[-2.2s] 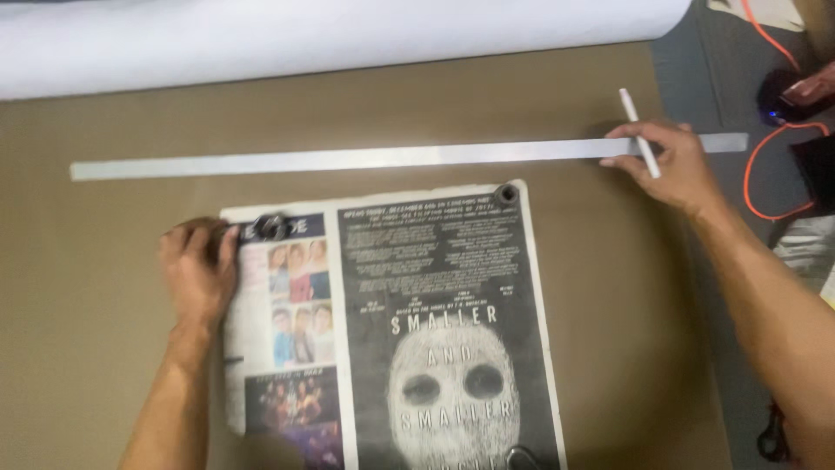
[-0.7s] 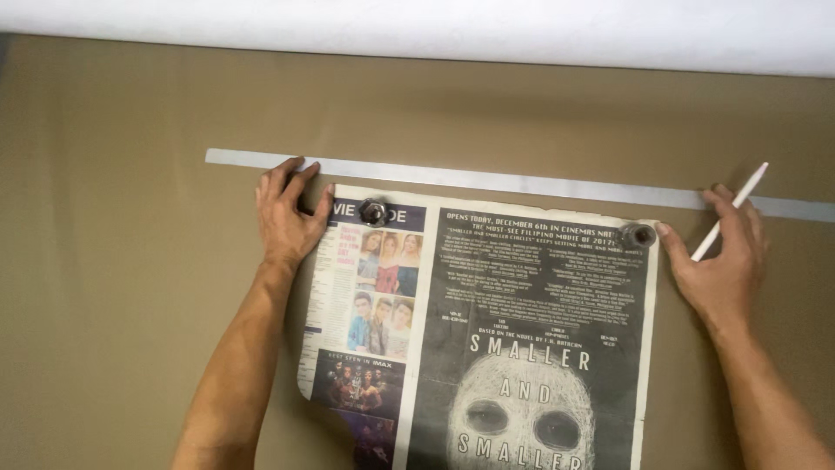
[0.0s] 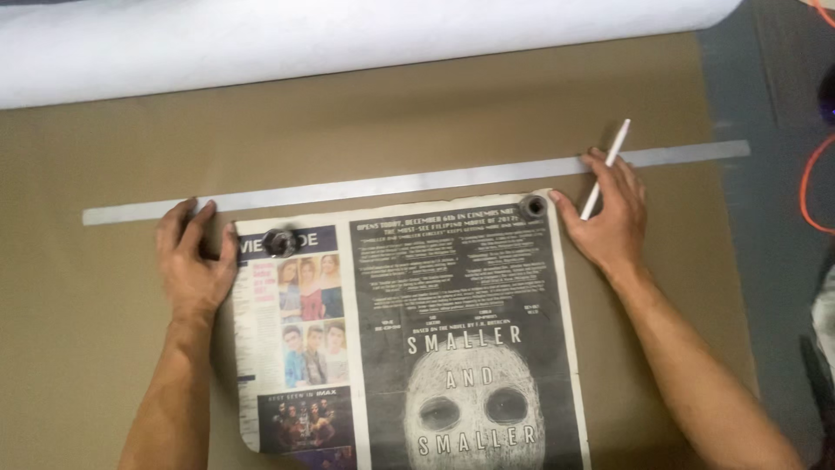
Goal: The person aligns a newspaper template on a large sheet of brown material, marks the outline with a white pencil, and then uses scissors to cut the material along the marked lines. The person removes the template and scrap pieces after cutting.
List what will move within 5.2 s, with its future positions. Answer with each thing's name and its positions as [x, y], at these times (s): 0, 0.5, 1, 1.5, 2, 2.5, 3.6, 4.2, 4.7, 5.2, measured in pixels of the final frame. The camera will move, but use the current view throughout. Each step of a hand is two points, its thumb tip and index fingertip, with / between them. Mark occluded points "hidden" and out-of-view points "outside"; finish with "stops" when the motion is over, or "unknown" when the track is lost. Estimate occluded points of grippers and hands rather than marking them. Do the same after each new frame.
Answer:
long metal ruler: [420, 181] [404, 188] [443, 183] [437, 183] [427, 178] [413, 185] [390, 190] [393, 183] [352, 185] [293, 188]
white pencil: [605, 168] [597, 174] [599, 173] [605, 169] [625, 165] [357, 208] [458, 188] outside [786, 168] [786, 168]
left hand: [230, 232]/[210, 210] [226, 236]/[214, 218] [227, 232]/[212, 209] [232, 233]/[214, 213] [234, 231]/[216, 212] [212, 243]/[211, 216] [213, 241]/[221, 217] [247, 241]/[231, 222] unknown
right hand: [553, 199]/[586, 161] [552, 201]/[586, 162] [550, 207]/[578, 173] [555, 203]/[585, 168] [568, 185]/[605, 149] [340, 219]/[330, 210] [448, 203]/[444, 192] outside outside outside

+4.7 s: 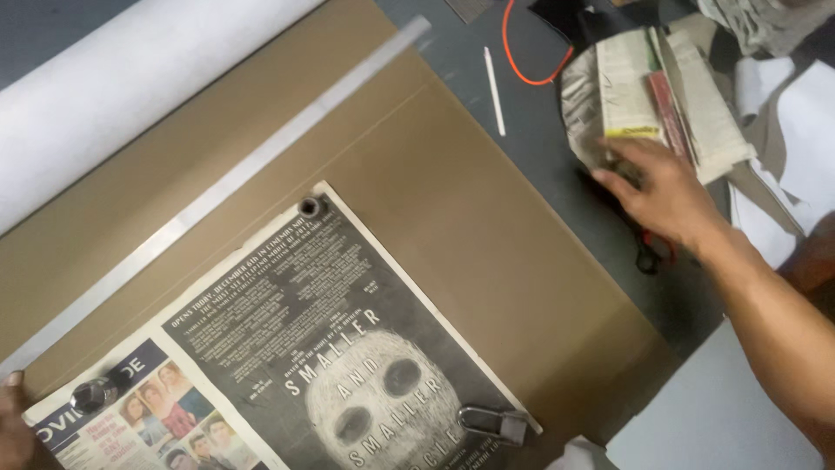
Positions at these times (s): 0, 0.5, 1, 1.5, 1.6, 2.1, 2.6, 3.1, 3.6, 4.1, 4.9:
long metal ruler: [136, 273] [36, 316] hidden hidden hidden hidden hidden hidden hidden hidden hidden
red and black scissors: [639, 228] [647, 235] [568, 210] [547, 168] [542, 165] [556, 190] [586, 198] [595, 230] [637, 253] [637, 289] [638, 294]
large brown material sheet: [222, 228] [222, 228] [222, 228] [222, 228] [222, 228] [222, 228] [440, 260] [435, 277] [446, 273] [449, 284] [452, 288]
right hand: [598, 184]/[602, 145] [657, 271]/[654, 233] [578, 232]/[580, 182] [564, 200]/[543, 155] [559, 192]/[533, 151] [577, 203]/[547, 184] [599, 197]/[575, 219] [613, 209]/[599, 229] [675, 239]/[649, 242] [689, 286]/[663, 274] [692, 293]/[662, 279]

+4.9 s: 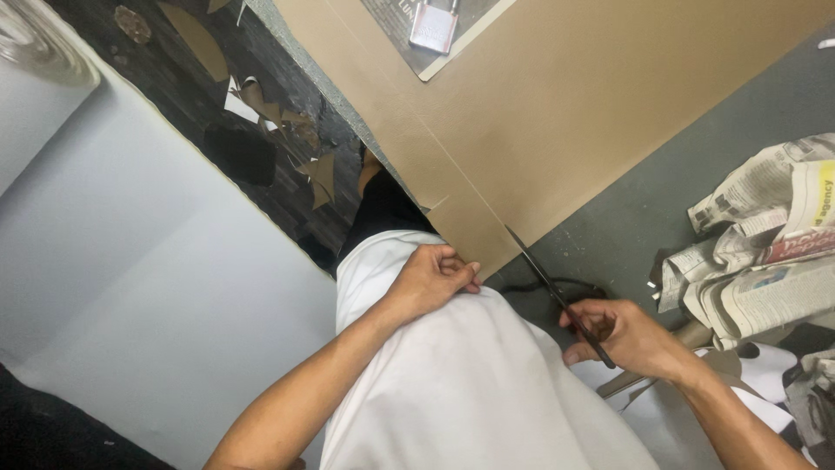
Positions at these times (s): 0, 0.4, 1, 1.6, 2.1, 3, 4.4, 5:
red and black scissors: [561, 300] [562, 299] [540, 277] [522, 254] [494, 222] [430, 136] [313, 5] outside
large brown material sheet: [555, 111] [552, 113] [559, 117] [566, 109] [572, 98] [590, 81] [597, 40] [605, 37]
left hand: [477, 267]/[479, 269] [477, 264]/[479, 269] [479, 271]/[480, 274] [482, 274]/[483, 276] [481, 280]/[481, 278] [483, 288]/[486, 284] [492, 288]/[497, 285] [488, 297]/[493, 296]
right hand: [560, 359]/[567, 335] [560, 353]/[567, 329] [541, 335]/[548, 313] [520, 307]/[529, 288] [489, 269]/[492, 247] [430, 188]/[439, 173] [307, 49]/[332, 52] outside/[293, 4]

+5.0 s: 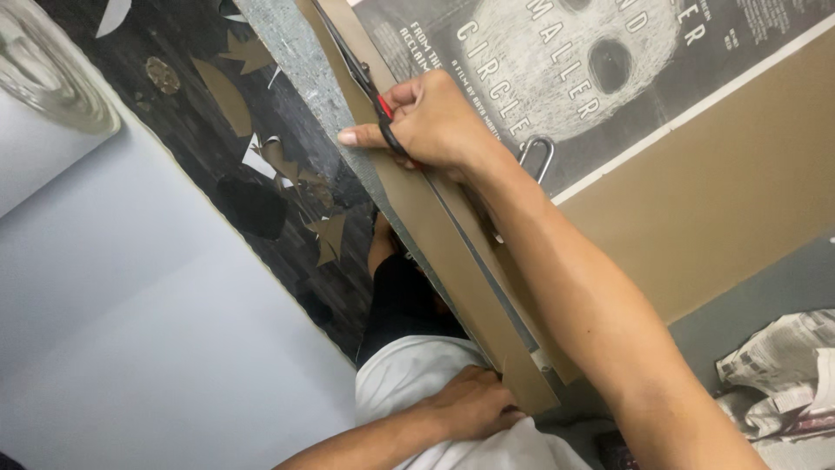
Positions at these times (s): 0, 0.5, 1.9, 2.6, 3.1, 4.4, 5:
red and black scissors: [364, 80] [363, 57] [457, 119] [300, 111] [297, 75] [312, 60] [318, 57]
large brown material sheet: [691, 215] [710, 215] outside stops
left hand: [521, 418]/[524, 412] [517, 426]/[520, 418] outside outside/[478, 2] outside outside outside
right hand: [348, 140]/[377, 131] [340, 118]/[369, 104] [437, 165]/[459, 162] [238, 118]/[262, 111] [234, 53]/[273, 62] [243, 24]/[268, 46] [249, 19]/[271, 43]

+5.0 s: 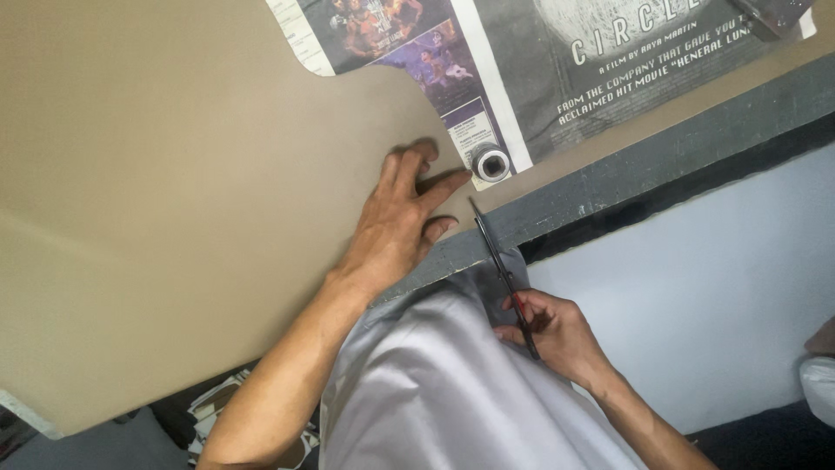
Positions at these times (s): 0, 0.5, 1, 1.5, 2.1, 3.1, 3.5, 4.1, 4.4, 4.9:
red and black scissors: [506, 279] [504, 269] [500, 263] [500, 262] [495, 247] [485, 222] [489, 219] [496, 200] [499, 187] [514, 163]
left hand: [455, 230]/[468, 174] [456, 234]/[455, 168] [451, 237]/[437, 213] [395, 128]/[357, 50] [379, 182]/[331, 87] [382, 189]/[322, 88] [388, 188]/[333, 91] [392, 191]/[332, 97] [395, 190]/[334, 99] [402, 194]/[340, 103]
right hand: [498, 336]/[504, 315] [492, 328]/[500, 309] [488, 323]/[498, 304] [492, 322]/[501, 303] [484, 309]/[496, 288] [476, 285]/[488, 267] [482, 282]/[495, 267] [495, 263]/[509, 253] [503, 253]/[516, 243] [536, 231]/[545, 216]

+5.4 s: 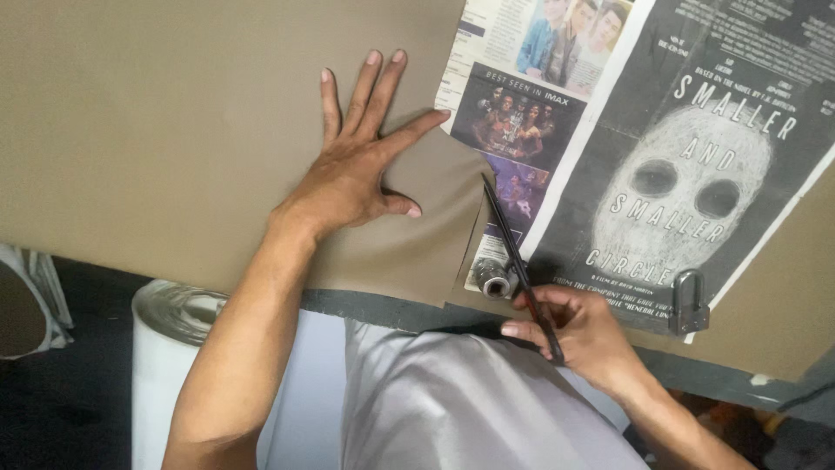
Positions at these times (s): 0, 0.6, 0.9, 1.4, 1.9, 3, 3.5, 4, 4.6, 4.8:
red and black scissors: [521, 269] [538, 242] [547, 238] [543, 215] [534, 206] [485, 214] [456, 224] [436, 228] [429, 162] [423, 163]
left hand: [412, 223]/[446, 118] [414, 225]/[447, 125] [415, 225]/[445, 125] [413, 224]/[442, 125] [413, 226]/[443, 124] [408, 218]/[435, 111] [387, 141]/[433, 112] [449, 126]/[469, 103] [429, 213]/[474, 143] [433, 193]/[473, 139]
right hand: [510, 331]/[518, 315] [543, 307]/[553, 287] [549, 297]/[563, 278] [554, 275]/[562, 250] [546, 263]/[552, 237] [486, 275]/[499, 268] [435, 280]/[453, 277] [404, 271]/[422, 269] [403, 260]/[412, 254] [397, 264]/[403, 270]

